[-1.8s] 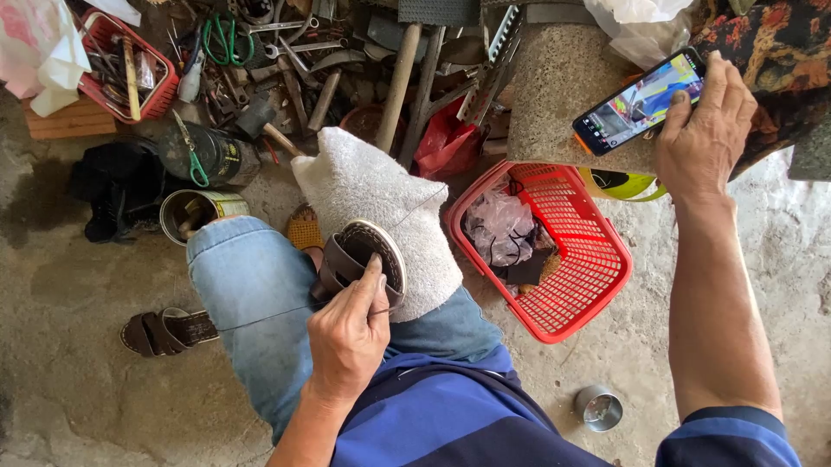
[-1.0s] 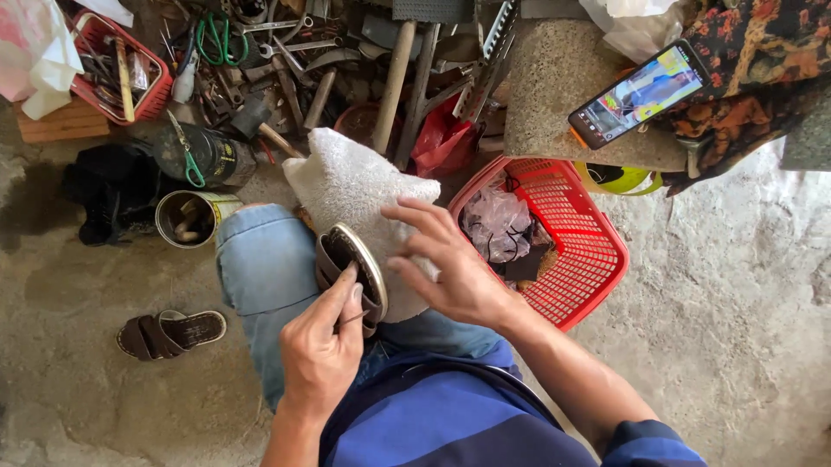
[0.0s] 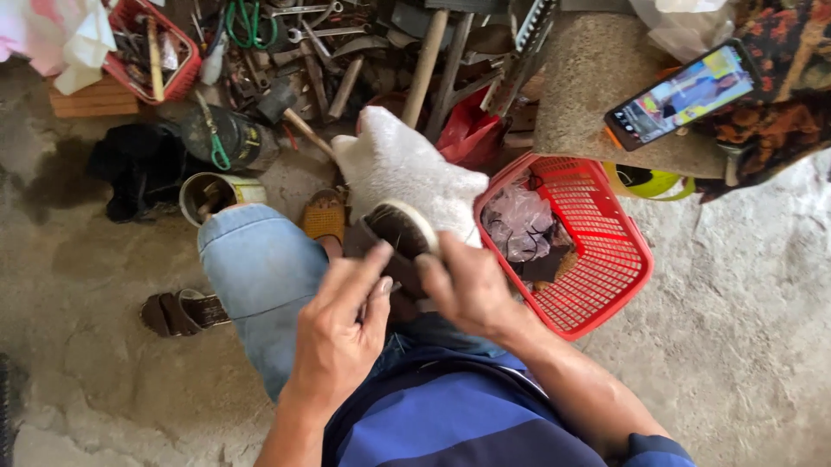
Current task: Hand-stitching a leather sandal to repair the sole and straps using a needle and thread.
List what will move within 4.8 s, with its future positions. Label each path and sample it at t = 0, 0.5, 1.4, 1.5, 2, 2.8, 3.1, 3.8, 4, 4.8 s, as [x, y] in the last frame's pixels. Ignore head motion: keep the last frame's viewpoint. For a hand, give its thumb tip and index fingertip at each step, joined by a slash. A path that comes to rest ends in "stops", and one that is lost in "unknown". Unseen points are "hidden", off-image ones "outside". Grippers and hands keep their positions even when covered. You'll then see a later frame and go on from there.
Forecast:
brown leather sandal: [396, 253] [403, 243] [407, 239] [389, 251] [361, 256] [361, 267] [367, 268] [362, 269] [359, 270] [371, 272]
stitching awl with metal needle: [374, 297] [375, 229] [402, 202] [374, 208] [338, 223] hidden hidden hidden hidden hidden
left hand: [386, 286]/[388, 247] [367, 273]/[368, 220] [386, 238]/[401, 202] [348, 249]/[373, 208] [319, 250]/[346, 214] [320, 244]/[343, 221] [326, 238]/[337, 220] [329, 225]/[328, 232] [325, 226]/[327, 234] [347, 239]/[294, 248]
right hand: [423, 260]/[437, 263] [441, 205]/[447, 220] [429, 217]/[441, 218] [406, 234]/[426, 232] [366, 238]/[386, 236] [382, 215]/[393, 203] [375, 212]/[366, 193] [386, 230]/[371, 238] [374, 202]/[361, 196] [385, 205]/[329, 208]

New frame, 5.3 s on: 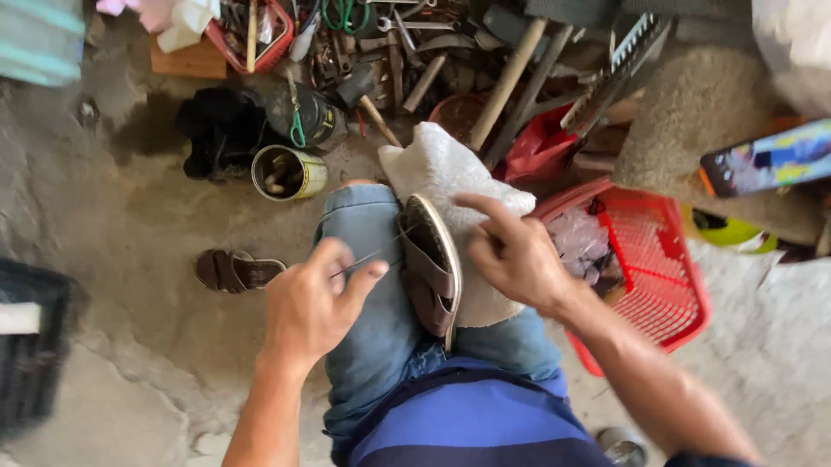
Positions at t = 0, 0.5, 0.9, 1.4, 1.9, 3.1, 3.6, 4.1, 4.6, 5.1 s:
brown leather sandal: [431, 269] [405, 280] [414, 277] [432, 261] [449, 261] [444, 261] [449, 253] [448, 245] [452, 253] [458, 249]
stitching awl with metal needle: [351, 267] [363, 251] [339, 248] [382, 285] [418, 243] [204, 313] [423, 256] [439, 274] [433, 239] [458, 227]
left hand: [384, 270]/[346, 271] [364, 232]/[355, 276] [366, 229]/[369, 235] [409, 280]/[418, 283] [410, 242]/[410, 241] [213, 321]/[200, 300] [415, 249]/[424, 244] [431, 253]/[439, 232] [412, 279]/[424, 243] [437, 262]/[454, 227]
right hand: [481, 244]/[457, 197] [410, 228]/[396, 205] [410, 219]/[406, 214] [443, 232]/[449, 182] [463, 223]/[468, 220] [564, 197]/[551, 200] [449, 285]/[451, 224] [462, 270]/[493, 276] [483, 236]/[499, 254] [491, 235]/[500, 250]

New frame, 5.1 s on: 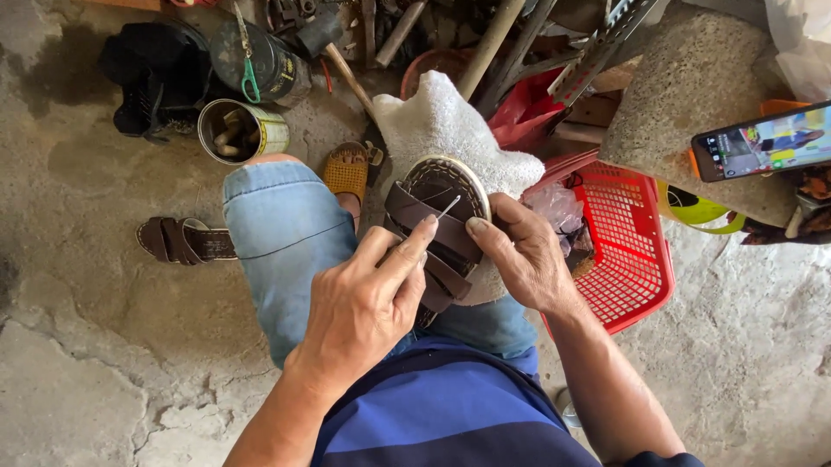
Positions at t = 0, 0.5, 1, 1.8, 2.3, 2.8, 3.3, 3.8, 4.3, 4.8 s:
brown leather sandal: [436, 233] [430, 238] [414, 240] [418, 261] [404, 277] [416, 283] [405, 277] [393, 293] [405, 274] [410, 260]
stitching awl with metal needle: [439, 217] [431, 216] [391, 227] hidden hidden hidden [323, 256] [342, 246] [342, 230] [360, 308]
left hand: [414, 255]/[435, 217] [402, 258]/[426, 215] [386, 235]/[417, 203] [399, 226]/[397, 229] [383, 227]/[373, 231] [384, 232]/[345, 246] [337, 260]/[295, 293] [323, 248]/[334, 279] [384, 245]/[352, 200] [383, 320]/[376, 332]
right hand: [474, 223]/[483, 238] [458, 231]/[479, 246] [426, 231]/[451, 238] [443, 213]/[435, 179] [438, 227]/[431, 207] [422, 235]/[406, 187] [456, 290]/[449, 292] [387, 255]/[380, 210] [386, 215]/[383, 206] [415, 221]/[459, 236]

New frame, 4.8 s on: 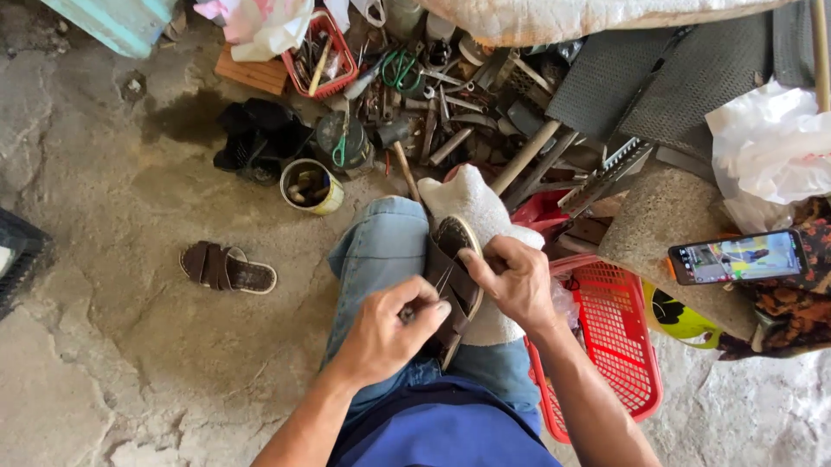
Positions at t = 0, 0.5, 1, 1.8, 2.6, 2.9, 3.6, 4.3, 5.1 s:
brown leather sandal: [453, 285] [459, 287] [463, 285] [458, 284] [462, 271] [463, 267] [469, 269] [466, 304] [474, 301]
stitching awl with metal needle: [426, 296] [446, 264] [466, 247] [273, 270] [455, 298] [454, 300] [476, 291] [387, 309] [475, 277]
left hand: [443, 306]/[432, 319] [432, 263]/[444, 262] [457, 245]/[454, 249] [287, 272]/[285, 256] [456, 278]/[470, 267] [453, 279]/[470, 257] [473, 299]/[481, 255] [399, 309]/[402, 274] [456, 307]/[468, 280]
right hand: [466, 252]/[496, 272] [489, 251]/[501, 282] [487, 248]/[500, 278] [545, 251]/[554, 236] [571, 266]/[567, 287] [477, 295]/[486, 256] [502, 269]/[505, 285] [527, 239]/[516, 258] [518, 256]/[514, 274]

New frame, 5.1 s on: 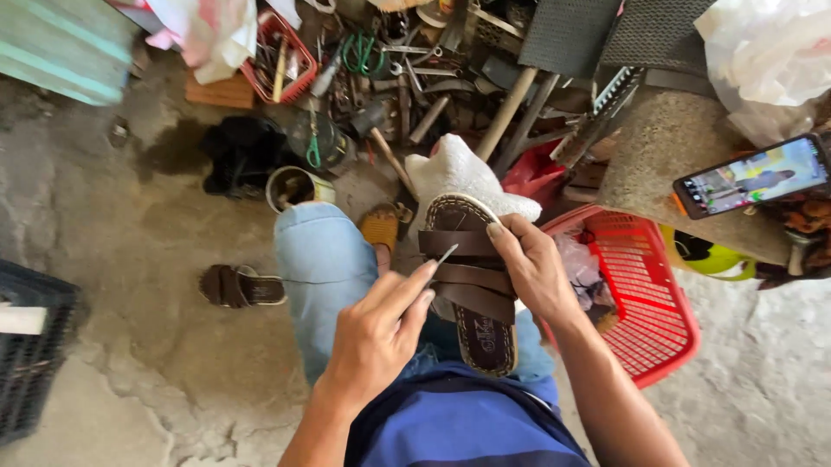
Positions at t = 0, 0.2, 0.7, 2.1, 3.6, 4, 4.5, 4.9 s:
brown leather sandal: [467, 279] [475, 278] [475, 276] [442, 282] [439, 303] [434, 300] [401, 230] [407, 227]
stitching awl with metal needle: [440, 261] [462, 239] [464, 227] [401, 236] hidden hidden hidden hidden
left hand: [426, 295]/[433, 265] [451, 269]/[460, 246] [451, 259]/[460, 236] [401, 244]/[417, 220] [395, 243]/[399, 246] [396, 254]/[403, 249] unknown
right hand: [493, 227]/[495, 246] [490, 240]/[484, 237] [489, 239]/[486, 234] [423, 252]/[433, 224] [434, 253]/[432, 248] [451, 262]/[442, 261] [416, 247]/[416, 231] [430, 221]/[421, 207]

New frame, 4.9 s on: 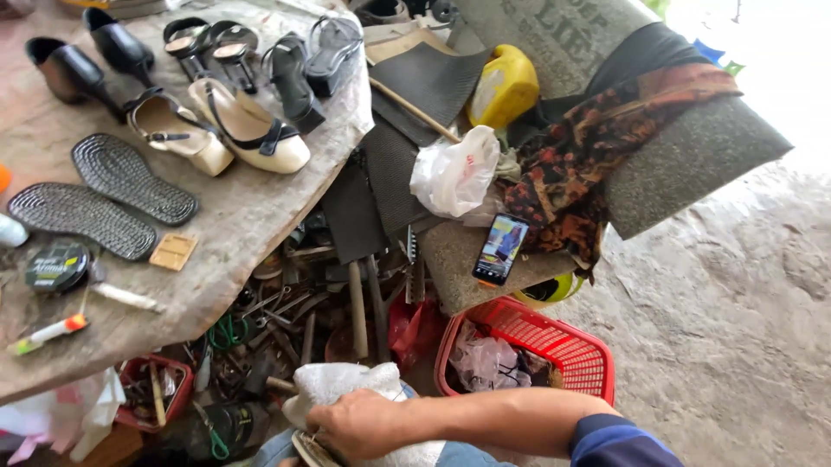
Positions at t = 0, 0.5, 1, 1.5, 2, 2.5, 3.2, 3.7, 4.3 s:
brown leather sandal: [312, 451] [344, 464] outside outside outside outside outside [376, 466] outside
stitching awl with metal needle: hidden hidden hidden outside outside outside outside [333, 444] outside
right hand: [324, 432]/[314, 425] [352, 409]/[327, 403] [376, 457]/[365, 466] outside outside/[287, 464] outside [353, 432]/[369, 432] [373, 434]/[383, 432] [363, 439]/[377, 437]

